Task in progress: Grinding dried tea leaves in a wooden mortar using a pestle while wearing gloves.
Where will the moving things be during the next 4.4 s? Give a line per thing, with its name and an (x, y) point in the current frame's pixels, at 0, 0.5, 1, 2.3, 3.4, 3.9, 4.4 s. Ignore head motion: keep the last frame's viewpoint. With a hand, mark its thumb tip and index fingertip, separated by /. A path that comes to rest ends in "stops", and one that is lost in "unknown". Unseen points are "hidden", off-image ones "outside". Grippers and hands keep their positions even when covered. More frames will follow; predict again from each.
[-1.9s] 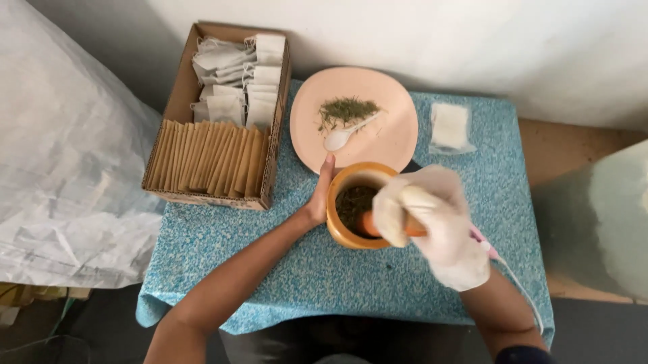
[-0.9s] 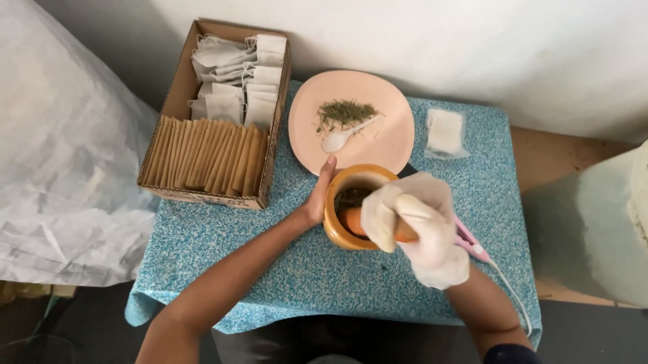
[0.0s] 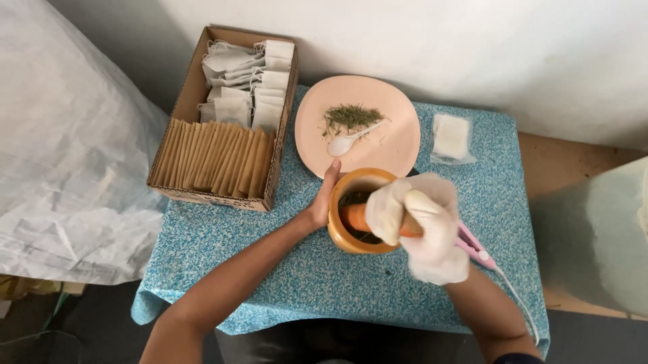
orange wooden pestle: (382, 220) (379, 222) (382, 223) (395, 217) (382, 227) stops
left hand: (340, 155)/(386, 174) (342, 155)/(389, 174) (341, 164)/(375, 178) (342, 155)/(387, 171) (344, 153)/(387, 174) (341, 165)/(372, 177) (341, 158)/(364, 197)
right hand: (412, 191)/(390, 241) (405, 198)/(387, 257) (399, 215)/(389, 263) (407, 198)/(399, 255) (389, 205)/(382, 253) (400, 199)/(391, 255) (391, 215)/(398, 259)

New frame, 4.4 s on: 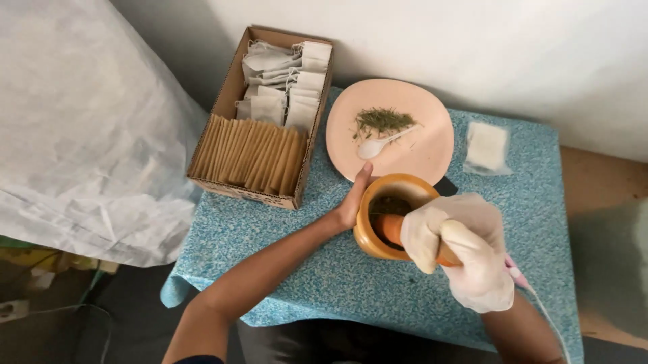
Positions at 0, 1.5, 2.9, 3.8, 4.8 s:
orange wooden pestle: (418, 240) (436, 220) stops
left hand: (371, 163)/(392, 203) (370, 161)/(416, 182) (371, 164)/(417, 180) (370, 161)/(414, 184) (368, 160)/(410, 184)
right hand: (428, 224)/(432, 270) (448, 195)/(426, 257) (457, 201)/(435, 260) (462, 203)/(447, 261) (449, 196)/(440, 255)

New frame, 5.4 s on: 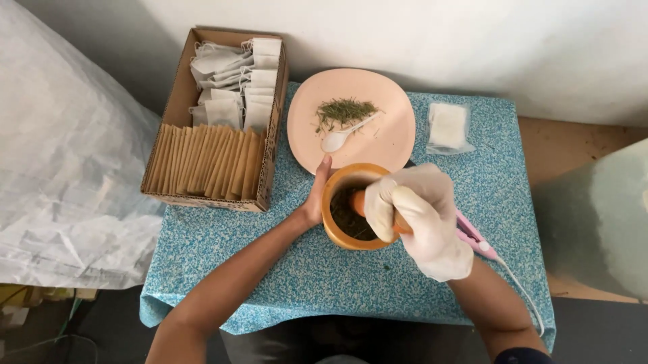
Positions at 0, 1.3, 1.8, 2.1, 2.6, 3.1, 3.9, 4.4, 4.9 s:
orange wooden pestle: (382, 212) (382, 215) (385, 211) (383, 210) (377, 215) (375, 217) (372, 222) (380, 217) (376, 218)
right hand: (387, 191)/(389, 243) (394, 198)/(386, 247) (382, 186)/(391, 249) (392, 186)/(389, 245) (387, 202)/(383, 253) (384, 206)/(380, 253) (381, 216)/(373, 258) (384, 195)/(385, 253) (367, 194)/(381, 251)

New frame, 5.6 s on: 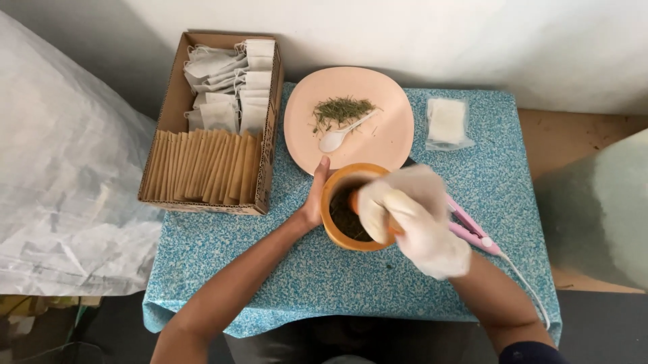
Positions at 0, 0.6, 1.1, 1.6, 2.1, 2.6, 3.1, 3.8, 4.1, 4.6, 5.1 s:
orange wooden pestle: (378, 214) (372, 220) (370, 222) (367, 225) (362, 228) (366, 217) (364, 221) (360, 224) (365, 228) (365, 235) (362, 227)
right hand: (363, 186)/(379, 247) (373, 193)/(381, 254) (385, 209)/(377, 255) (368, 211)/(373, 265) (365, 215)/(370, 266) (364, 213)/(371, 251) (359, 214)/(372, 260) (361, 221)/(369, 263) (358, 225)/(382, 274) (390, 234)/(387, 278) (363, 225)/(371, 274)

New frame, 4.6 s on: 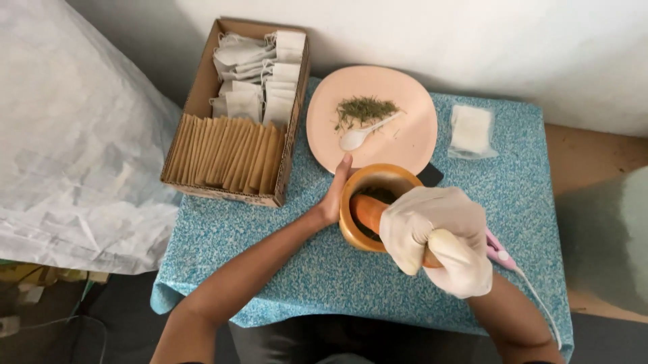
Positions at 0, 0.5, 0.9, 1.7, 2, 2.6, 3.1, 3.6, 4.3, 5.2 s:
orange wooden pestle: (396, 232) (391, 224) (398, 227) (403, 217) (409, 213) (413, 215) (403, 214) (400, 208) (404, 213) (391, 221)
right hand: (427, 231)/(412, 278) (396, 221)/(395, 272) (415, 245)/(398, 285) (420, 182)/(405, 240) (412, 169)/(403, 226) (424, 168)/(409, 218) (419, 162)/(402, 199) (425, 159)/(407, 193) (426, 165)/(399, 213) (381, 191)/(379, 231)

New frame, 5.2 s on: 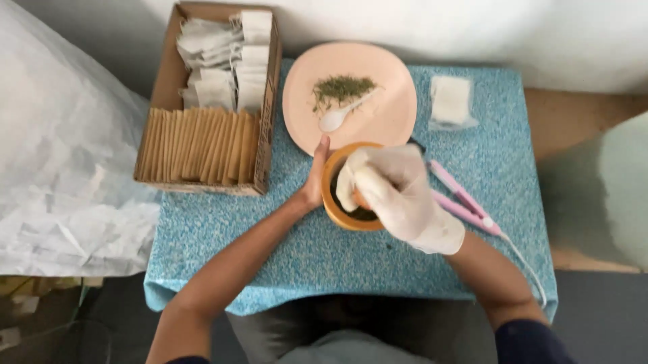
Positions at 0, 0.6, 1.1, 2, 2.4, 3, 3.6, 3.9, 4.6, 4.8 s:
orange wooden pestle: (362, 197) (385, 200) (376, 190) (376, 189) (389, 177) (378, 177) (368, 199) (368, 189) (365, 196) (360, 193)
left hand: (325, 135)/(367, 151) (327, 131)/(377, 147) (330, 140)/(367, 153) (328, 134)/(372, 151) (327, 136)/(372, 153) (326, 136)/(370, 152) (328, 133)/(378, 149) (328, 133)/(375, 150) (329, 133)/(376, 146) (332, 131)/(382, 148)
right hand: (348, 167)/(352, 208) (379, 168)/(383, 216) (356, 141)/(379, 198) (416, 140)/(386, 190) (424, 114)/(396, 161) (418, 126)/(387, 173) (352, 163)/(364, 223) (364, 160)/(362, 214) (362, 173)/(354, 214) (366, 178)/(366, 230)

